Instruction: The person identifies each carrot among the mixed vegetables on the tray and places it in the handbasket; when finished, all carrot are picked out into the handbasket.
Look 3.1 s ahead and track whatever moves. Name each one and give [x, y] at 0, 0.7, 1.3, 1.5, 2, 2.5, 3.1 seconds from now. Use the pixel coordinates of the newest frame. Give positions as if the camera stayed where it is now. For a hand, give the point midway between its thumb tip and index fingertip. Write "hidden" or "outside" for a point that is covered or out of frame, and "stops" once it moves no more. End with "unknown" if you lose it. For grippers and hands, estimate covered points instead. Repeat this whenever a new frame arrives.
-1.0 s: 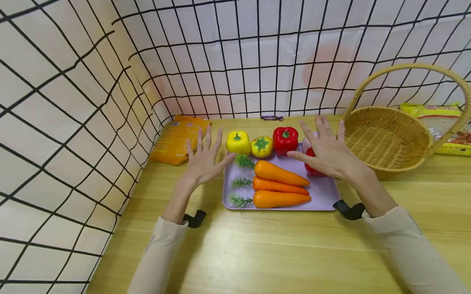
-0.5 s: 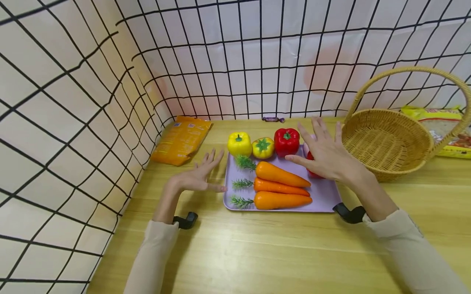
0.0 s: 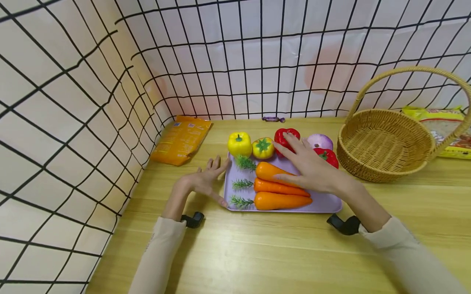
orange carrot with green top: [278, 174] [278, 174] [278, 173] [278, 173] [285, 165] [327, 132] [372, 128]
right hand: [276, 160] [266, 171] [268, 171] [268, 171] [277, 162] [319, 128] [358, 117]

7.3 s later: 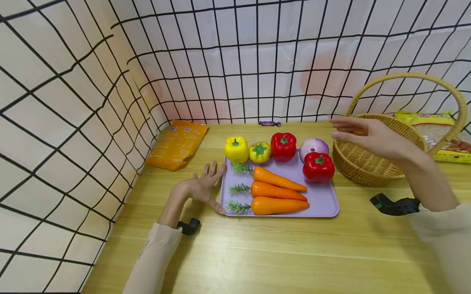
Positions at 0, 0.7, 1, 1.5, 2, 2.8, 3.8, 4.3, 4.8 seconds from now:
orange carrot with green top: [277, 179] [277, 179] [277, 179] [277, 179] [272, 177] [272, 177] [274, 175] [276, 169] [305, 149]
right hand: [334, 129] [283, 156] [270, 167] [265, 172] [264, 173] [264, 174] [265, 171] [269, 163] [301, 142]

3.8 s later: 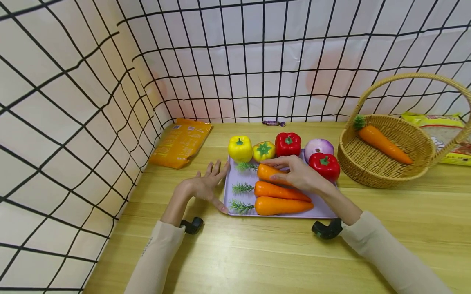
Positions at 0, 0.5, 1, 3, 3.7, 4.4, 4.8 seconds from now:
orange carrot with green top: [278, 176] [281, 169] [311, 149] [402, 133] [402, 131] [385, 143] [381, 149]
right hand: [269, 170] [273, 163] [306, 142] [392, 109] [396, 108] [373, 126] [367, 135]

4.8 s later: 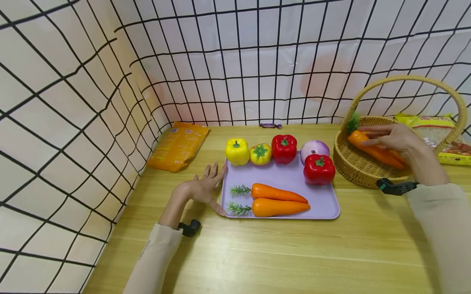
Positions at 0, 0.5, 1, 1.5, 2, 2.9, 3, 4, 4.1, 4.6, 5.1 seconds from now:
right hand: [361, 136] [354, 143] [355, 143] [357, 144] [360, 143] unknown

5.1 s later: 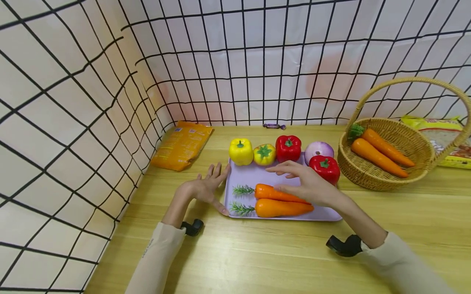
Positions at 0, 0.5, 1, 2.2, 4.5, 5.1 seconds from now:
orange carrot with green top: [280, 194] [280, 194] [276, 192] [308, 154] [383, 150] [377, 155]
right hand: [274, 180] [269, 187] [266, 190] [303, 151] [371, 139] [365, 143]

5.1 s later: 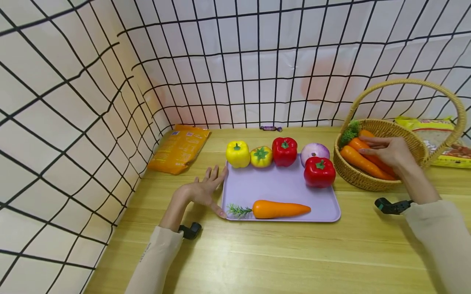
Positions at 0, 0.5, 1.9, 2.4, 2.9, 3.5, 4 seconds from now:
right hand: [360, 144] [358, 143] [361, 136] [318, 162] [272, 196] [260, 206] [261, 209]

